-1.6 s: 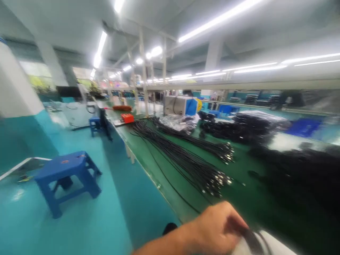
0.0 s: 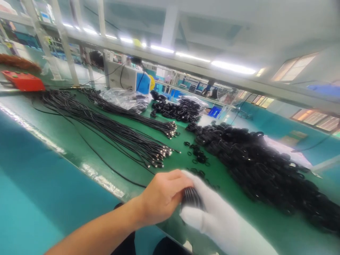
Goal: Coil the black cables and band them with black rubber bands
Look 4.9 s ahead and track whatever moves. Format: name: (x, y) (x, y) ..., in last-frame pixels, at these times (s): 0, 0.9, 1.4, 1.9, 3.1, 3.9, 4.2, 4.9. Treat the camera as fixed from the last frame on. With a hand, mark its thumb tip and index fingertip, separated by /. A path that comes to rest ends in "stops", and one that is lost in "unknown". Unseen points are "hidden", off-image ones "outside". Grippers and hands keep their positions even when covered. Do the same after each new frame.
black cable: (191, 200) (200, 191) (208, 189) (218, 181) (216, 183) (205, 183) (221, 187) (205, 186)
black rubber band: hidden hidden (191, 184) (190, 184) hidden (199, 181) (212, 181) (207, 182)
left hand: (182, 189)/(195, 191) (191, 181)/(196, 178) (188, 173)/(187, 167) (186, 185)/(185, 188) unknown
right hand: (192, 212)/(184, 177) (198, 190)/(189, 189) (207, 186)/(197, 182) (212, 177)/(207, 171) (212, 196)/(205, 178) (199, 193)/(196, 177) (221, 199)/(206, 178) (209, 175)/(194, 179)

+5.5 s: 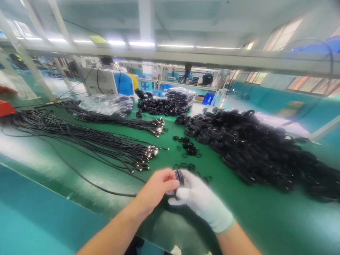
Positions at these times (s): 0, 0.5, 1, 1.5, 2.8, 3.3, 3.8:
black cable: (178, 181) (174, 184) (180, 185) (188, 173) (281, 169) hidden hidden
black cable: (74, 170) (74, 170) (74, 170) (74, 170) (74, 170) (74, 170) (124, 208)
left hand: (180, 183)/(175, 186) (168, 178)/(178, 175) (172, 182)/(180, 169) (162, 157)/(162, 155) (166, 167)/(165, 167) (155, 190)/(159, 192) (142, 195)/(144, 195)
right hand: (177, 192)/(173, 175) (173, 197)/(169, 175) (184, 176)/(167, 184) (191, 179)/(186, 166) (289, 165)/(294, 164) unknown

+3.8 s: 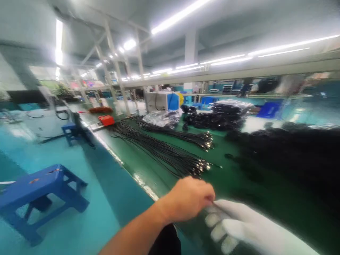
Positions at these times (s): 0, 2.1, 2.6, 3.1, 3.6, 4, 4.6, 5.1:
black cable: (212, 203) (294, 213) (304, 233) (282, 209) (281, 215) (268, 207) (255, 217) (251, 206)
left hand: (207, 202)/(209, 202) (225, 213)/(224, 220) (244, 198)/(241, 200) (235, 222)/(231, 226) (220, 191)/(221, 200) (235, 221)/(229, 225) (214, 200)/(215, 210) (224, 217)/(223, 227)
right hand: (222, 223)/(209, 210) (276, 188)/(258, 181) (271, 221)/(229, 203) (254, 197)/(238, 186) (268, 207)/(250, 202) (247, 198)/(233, 187) (245, 203)/(227, 191) (239, 195)/(228, 186)

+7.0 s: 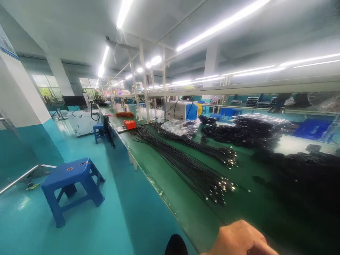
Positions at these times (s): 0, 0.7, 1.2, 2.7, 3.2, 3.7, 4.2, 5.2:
black cable: hidden outside outside outside outside (324, 253) outside (290, 254)
black rubber band: hidden hidden hidden hidden hidden (293, 251) outside outside
left hand: outside outside (281, 249)/outside (271, 239)/(283, 249) (269, 241)/(270, 243) (301, 246)/(293, 250) outside outside
right hand: (247, 250)/(258, 249) outside outside/(261, 226) outside (334, 248)/(300, 230) (295, 239)/(293, 229) outside outside/(269, 219)

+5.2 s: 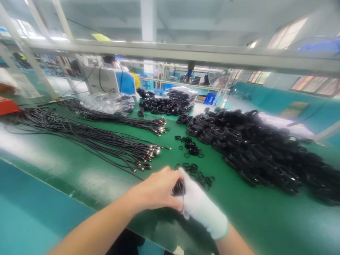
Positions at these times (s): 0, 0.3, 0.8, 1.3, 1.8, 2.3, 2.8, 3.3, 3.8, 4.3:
black cable: (179, 188) (184, 182) (197, 183) (186, 183) (182, 180) (180, 180) (184, 180) (181, 176) (179, 178) (176, 181)
black rubber band: (183, 198) (177, 182) (188, 180) (184, 181) (179, 178) (178, 179) (183, 177) hidden hidden hidden
left hand: (181, 209)/(183, 188) (176, 185)/(176, 191) (186, 172)/(186, 170) (180, 172)/(190, 170) (175, 169)/(182, 168) (175, 169)/(181, 168) (179, 170)/(185, 162) (174, 163)/(180, 158) (180, 181)/(178, 183) (168, 177)/(174, 173)
right hand: (171, 205)/(173, 170) (177, 189)/(177, 175) (193, 198)/(182, 173) (201, 166)/(175, 177) (190, 171)/(173, 177) (186, 170)/(173, 178) (189, 171)/(173, 178) (180, 182)/(177, 168) (178, 188)/(175, 170) (175, 192)/(171, 177)

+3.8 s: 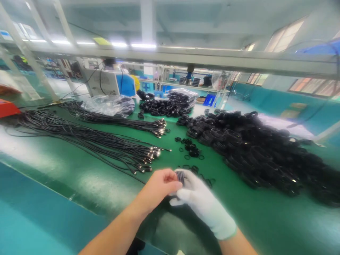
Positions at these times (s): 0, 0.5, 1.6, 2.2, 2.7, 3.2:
black cable: (180, 181) (177, 184) (186, 184) (286, 167) hidden hidden
black cable: (127, 174) (127, 174) (127, 174) (112, 174) (104, 174) (110, 193)
left hand: (181, 184)/(178, 187) (169, 180)/(174, 175) (167, 162)/(167, 156) (165, 166)/(164, 165) (112, 173)/(117, 170) (129, 191)/(129, 188)
right hand: (178, 191)/(175, 173) (176, 196)/(171, 180) (189, 185)/(180, 179) (281, 160)/(287, 158) unknown

